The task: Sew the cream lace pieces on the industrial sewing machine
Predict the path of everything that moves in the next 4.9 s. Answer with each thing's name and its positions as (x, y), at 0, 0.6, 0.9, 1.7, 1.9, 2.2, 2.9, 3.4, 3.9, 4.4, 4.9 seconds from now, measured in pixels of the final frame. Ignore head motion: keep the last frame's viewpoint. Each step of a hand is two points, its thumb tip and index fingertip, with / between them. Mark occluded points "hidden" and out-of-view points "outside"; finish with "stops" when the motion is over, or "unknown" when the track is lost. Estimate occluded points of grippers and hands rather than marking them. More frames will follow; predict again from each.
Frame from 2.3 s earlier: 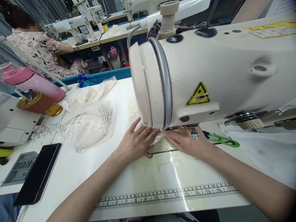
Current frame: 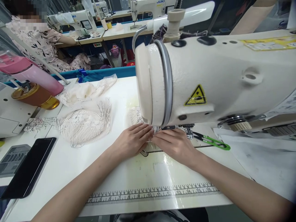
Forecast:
cream lace piece: (140, 118) (137, 120) (136, 119) (134, 119) (133, 118) (133, 116) (132, 116) stops
cream lace piece: (85, 125) (85, 125) (85, 125) (85, 125) (85, 125) (85, 125) (85, 125) (85, 125) (81, 122) (144, 155) (148, 148)
left hand: (148, 139)/(155, 132) (153, 137)/(155, 130) (153, 136)/(154, 129) (151, 137)/(156, 131) (149, 139)/(154, 132) (148, 137)/(151, 130) (151, 138)/(152, 130) (151, 137)/(150, 127) (91, 120)/(91, 124) (142, 172)/(150, 170) (154, 153)/(158, 141)
right hand: (160, 137)/(154, 140) (163, 135)/(156, 137) (164, 132)/(158, 134) (163, 131)/(158, 131) (159, 138)/(156, 132) (157, 140)/(153, 131) (156, 138)/(155, 128) (161, 137)/(156, 129) (170, 137)/(153, 137) (164, 132)/(160, 127) (169, 137)/(160, 140)

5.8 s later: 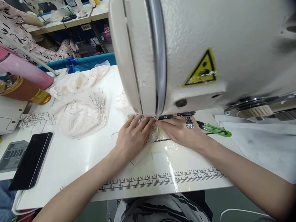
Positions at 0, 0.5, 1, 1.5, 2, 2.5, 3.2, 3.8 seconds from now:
cream lace piece: (144, 133) (145, 131) (145, 131) (141, 132) (144, 127) stops
left hand: (148, 129)/(153, 119) (148, 128)/(154, 118) (149, 127)/(154, 118) (126, 153)/(133, 150) (138, 127)/(144, 133) (145, 133)/(154, 123) (145, 134)/(154, 123) (151, 135)/(155, 120)
right hand: (169, 121)/(159, 121) (168, 123)/(159, 122) (168, 123)/(158, 123) (164, 130)/(155, 134) (159, 132)/(152, 129) (157, 130)/(153, 132) (160, 129)/(156, 131) (162, 124)/(160, 125)

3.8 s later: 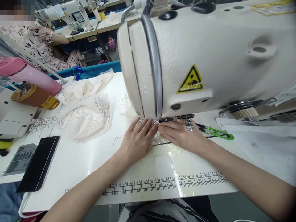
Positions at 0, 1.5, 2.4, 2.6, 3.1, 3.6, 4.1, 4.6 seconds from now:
cream lace piece: (146, 129) (144, 127) (146, 127) (147, 126) (147, 126) (146, 125) (144, 126) (143, 124)
left hand: (153, 138)/(157, 124) (150, 137)/(153, 124) (152, 136)/(155, 123) (151, 135)/(154, 123) (149, 133)/(155, 126) (144, 130)/(149, 132) (147, 137)/(144, 141) (150, 140)/(148, 142)
right hand: (164, 127)/(162, 128) (162, 130)/(157, 132) (164, 128)/(158, 126) (165, 126)/(159, 124) (166, 126)/(160, 124) (162, 127)/(156, 127) (157, 139)/(154, 140) (156, 143)/(154, 146)

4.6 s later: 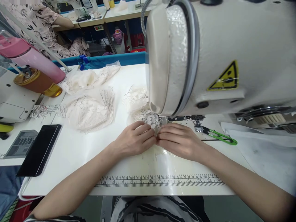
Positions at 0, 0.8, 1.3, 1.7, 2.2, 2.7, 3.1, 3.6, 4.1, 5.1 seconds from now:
cream lace piece: (148, 120) (147, 117) (145, 117) (145, 117) (145, 115) (143, 112) (142, 111) (141, 109) stops
left hand: (154, 138)/(152, 139) (150, 138)/(160, 125) (152, 136)/(161, 123) (154, 135)/(162, 123) (155, 136)/(162, 122) (153, 131)/(156, 128) (151, 129)/(154, 127) (151, 129)/(157, 120) (153, 130)/(160, 122) (153, 130)/(160, 120)
right hand: (160, 141)/(158, 143) (157, 140)/(155, 142) (164, 136)/(159, 138) (167, 132)/(161, 135) (169, 128)/(165, 126) (166, 130)/(159, 132) (166, 128)/(159, 130) (166, 127)/(159, 126) (167, 122)/(163, 123) (166, 119)/(165, 118)

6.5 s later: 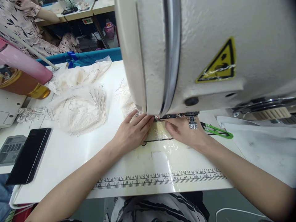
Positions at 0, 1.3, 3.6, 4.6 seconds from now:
cream lace piece: (132, 108) (131, 108) (127, 101) (127, 101)
cream lace piece: (80, 112) (80, 112) (38, 109) (147, 148)
left hand: (148, 127)/(154, 119) (145, 127)/(151, 117) (17, 101)/(34, 101) (164, 145)/(163, 127)
right hand: (168, 120)/(159, 118) (166, 123)/(152, 120) unknown

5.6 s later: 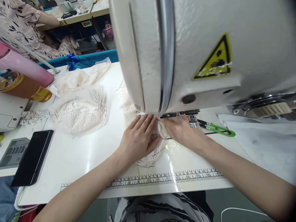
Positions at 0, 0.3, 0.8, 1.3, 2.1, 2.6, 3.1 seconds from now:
cream lace piece: (148, 139) (148, 139) (148, 139) (144, 133) (151, 127) (148, 124) (146, 127)
left hand: (161, 137)/(157, 119) (160, 137)/(157, 119) (160, 136)/(157, 118) (151, 173)/(149, 165) (153, 142)/(153, 138) (148, 136)/(154, 137) (150, 140)/(155, 133)
right hand: (169, 121)/(159, 115) (168, 120)/(159, 115) (172, 121)/(160, 118) (170, 129)/(162, 133) (164, 137)/(163, 139) (162, 137)/(158, 138) (163, 135)/(157, 135)

